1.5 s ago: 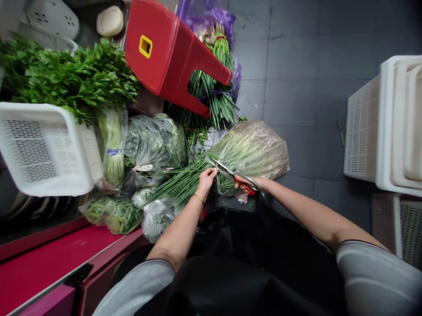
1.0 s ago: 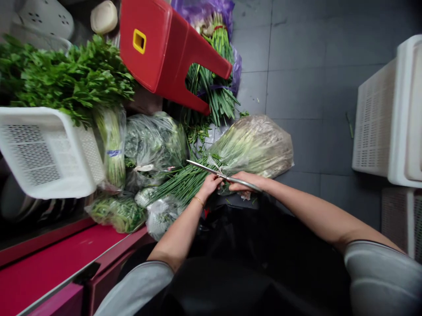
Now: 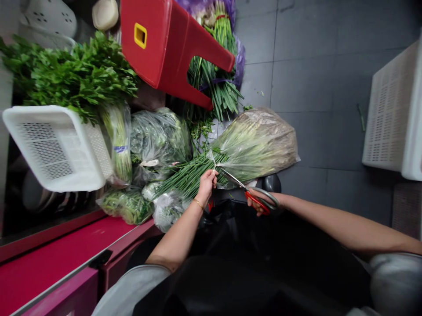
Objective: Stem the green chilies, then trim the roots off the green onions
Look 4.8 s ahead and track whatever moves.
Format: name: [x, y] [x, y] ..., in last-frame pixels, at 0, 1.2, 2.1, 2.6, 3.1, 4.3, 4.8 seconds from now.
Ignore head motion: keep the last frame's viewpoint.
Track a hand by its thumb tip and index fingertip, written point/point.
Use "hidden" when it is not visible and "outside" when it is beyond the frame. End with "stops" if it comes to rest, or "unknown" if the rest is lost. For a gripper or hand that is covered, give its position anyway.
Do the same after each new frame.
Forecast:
large scissors with red and grey handles: [249, 190] [281, 151] [283, 159] [284, 151] [277, 154] [276, 161] [281, 157]
clear plastic bag of green onions: [252, 147] [258, 146] [255, 153] [259, 150] [256, 165] [251, 163] [258, 168]
thick bunch of green onions: hidden hidden [212, 155] [207, 158] [207, 169] [187, 168] [217, 165]
left hand: [216, 171]/[217, 174] [241, 108]/[242, 112] [253, 146]/[247, 134] [244, 148]/[235, 135] [241, 163]/[234, 150] [213, 145]/[210, 146] [251, 154]/[245, 147]
right hand: [248, 186]/[250, 204] [259, 172]/[257, 164] [274, 166]/[277, 168] [274, 162]/[279, 162] [268, 161]/[275, 164] [265, 163]/[276, 167] [266, 158]/[275, 163]

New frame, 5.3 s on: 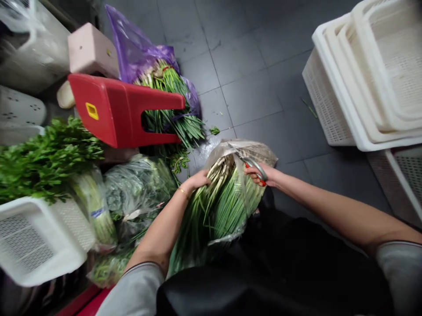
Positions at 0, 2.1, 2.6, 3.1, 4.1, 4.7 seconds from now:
large scissors with red and grey handles: [252, 166] [253, 190] [258, 199] [250, 192] [257, 195] [254, 200]
thick bunch of green onions: [201, 195] [207, 211] [202, 214] [204, 214] [204, 210] [205, 214]
left hand: [210, 184]/[214, 178] [213, 189]/[214, 191] [205, 201]/[208, 194] [211, 200]/[210, 198] [216, 198]/[215, 193] [217, 206]/[218, 199]
right hand: [240, 171]/[248, 173] [259, 200]/[263, 201] [257, 209]/[263, 204] [255, 206]/[260, 199] [256, 209]/[256, 196] [255, 216]/[255, 203]

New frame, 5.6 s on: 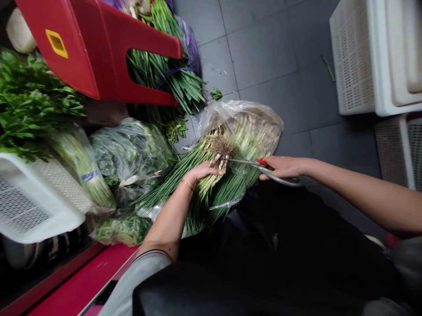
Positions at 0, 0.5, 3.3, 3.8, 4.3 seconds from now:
large scissors with red and grey handles: [262, 167] [253, 171] [253, 155] stops
thick bunch of green onions: [208, 182] [207, 182] outside [19, 218] [62, 173]
left hand: [222, 174]/[222, 170] [218, 173]/[220, 169] outside unknown
right hand: [258, 179]/[261, 169] [258, 177]/[261, 177] [250, 158]/[257, 162] unknown

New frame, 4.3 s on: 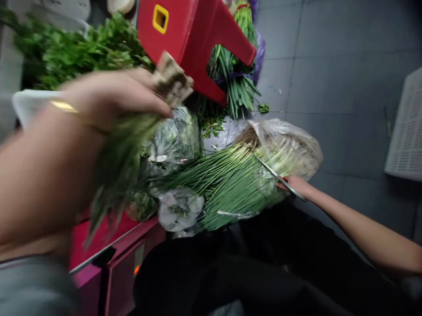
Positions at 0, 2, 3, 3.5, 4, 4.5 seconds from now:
large scissors with red and grey handles: [280, 179] hidden [310, 188] [309, 190] [307, 186] [305, 186]
thick bunch of green onions: [135, 136] [222, 161] stops
left hand: [179, 103]/[171, 102] [261, 155]/[253, 146] [270, 168]/[265, 159] [273, 155]/[268, 156] [278, 165]/[272, 163] [279, 166]/[274, 163]

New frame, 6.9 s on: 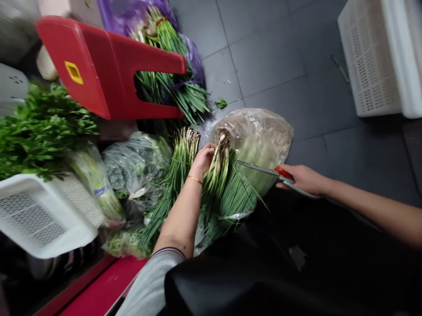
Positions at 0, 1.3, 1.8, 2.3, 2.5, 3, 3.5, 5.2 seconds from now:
large scissors with red and grey handles: [278, 175] [277, 180] [273, 181] [264, 172] [263, 165] [275, 171] [273, 174] [282, 176]
bunch of pale-stemmed green onions: [216, 174] [222, 195] [226, 195] [222, 192] [219, 187] [163, 184] [196, 167] [186, 169]
left hand: [217, 149]/[217, 150] [233, 174]/[237, 179] [237, 174]/[238, 181] [235, 172]/[235, 179] [233, 168]/[233, 176] [158, 148]/[172, 147] [188, 144]/[174, 137] [229, 181]/[226, 181]
right hand: [277, 186]/[280, 180] [282, 190]/[279, 186] [274, 184]/[268, 179] [264, 180]/[257, 173] [264, 172]/[259, 170] [268, 176]/[271, 176] [267, 179]/[267, 177] [287, 190]/[274, 179]

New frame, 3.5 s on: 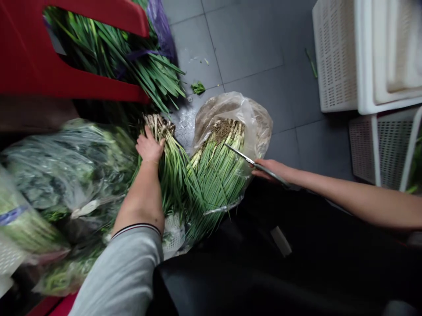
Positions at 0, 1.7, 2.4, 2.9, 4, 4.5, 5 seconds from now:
large scissors with red and grey handles: [257, 166] [269, 169] [258, 171] [254, 170] [252, 169] [253, 171] [258, 164]
bunch of pale-stemmed green onions: [171, 162] [157, 174] stops
thin bunch of green onions: hidden [205, 168] [201, 177] [201, 177] hidden [122, 166] [139, 171]
left hand: [159, 134]/[137, 125] [213, 178]/[209, 177] [206, 170]/[212, 174] [208, 171]/[213, 175] unknown
right hand: [252, 172]/[251, 169] [275, 184]/[260, 172] [256, 180]/[242, 170] [252, 179]/[246, 174] [248, 178]/[246, 174] [247, 179]/[246, 175] [250, 172]/[248, 168]

